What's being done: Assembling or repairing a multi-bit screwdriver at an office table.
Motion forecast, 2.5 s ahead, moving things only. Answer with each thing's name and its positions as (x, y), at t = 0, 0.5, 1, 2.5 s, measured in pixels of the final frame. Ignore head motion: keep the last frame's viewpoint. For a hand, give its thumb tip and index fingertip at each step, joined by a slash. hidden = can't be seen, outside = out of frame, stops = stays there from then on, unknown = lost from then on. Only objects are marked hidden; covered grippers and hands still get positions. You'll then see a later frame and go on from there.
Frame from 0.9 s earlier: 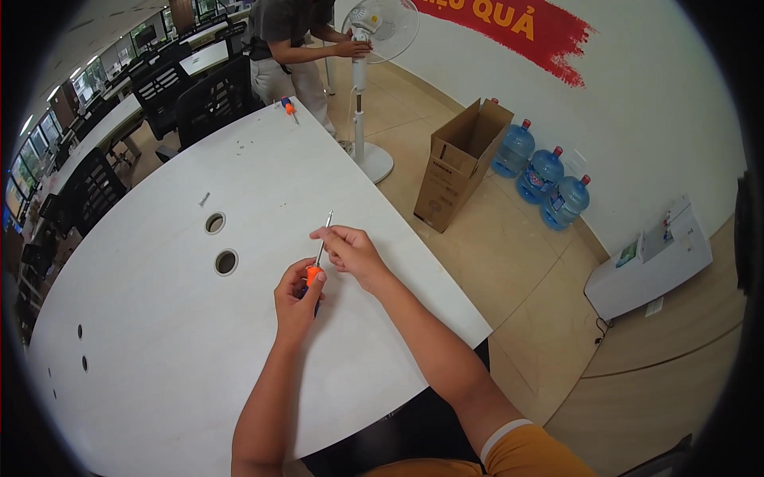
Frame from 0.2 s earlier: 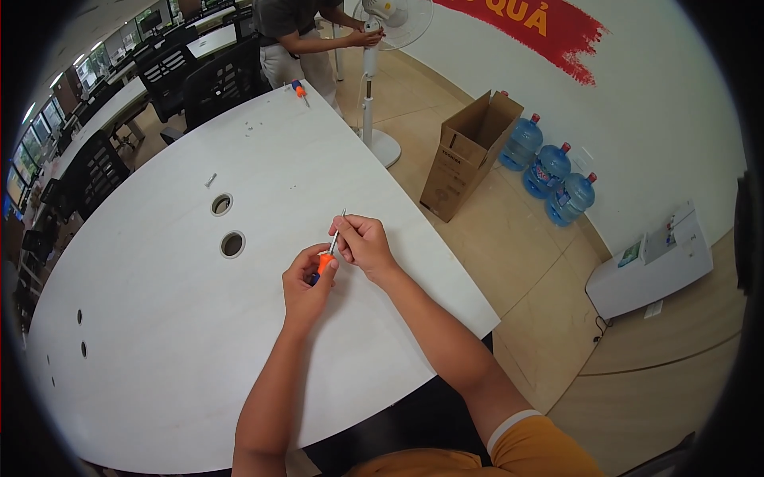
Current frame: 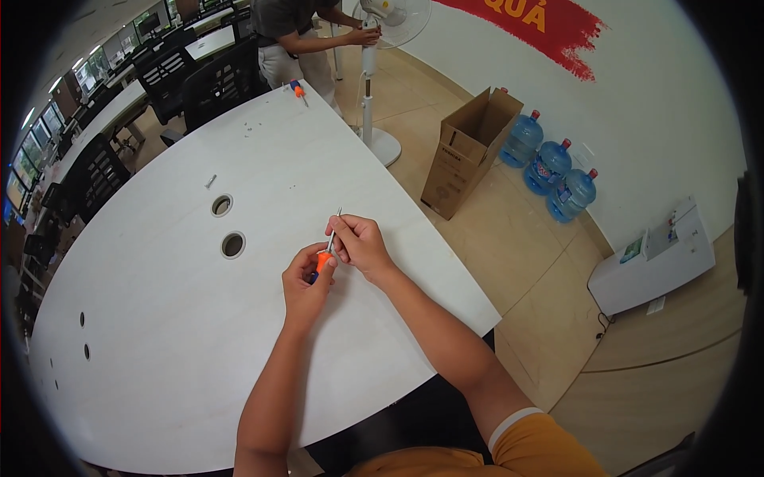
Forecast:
screwdriver with orange and blue handle: (326, 255) (325, 252) (326, 251) (307, 289)
left hand: (334, 259)/(328, 245) (332, 256)/(327, 246) (333, 255)/(329, 245) (318, 294)/(308, 283)
right hand: (333, 218)/(329, 236) (329, 216)/(321, 234) (331, 214)/(324, 233) (324, 287)/(316, 277)

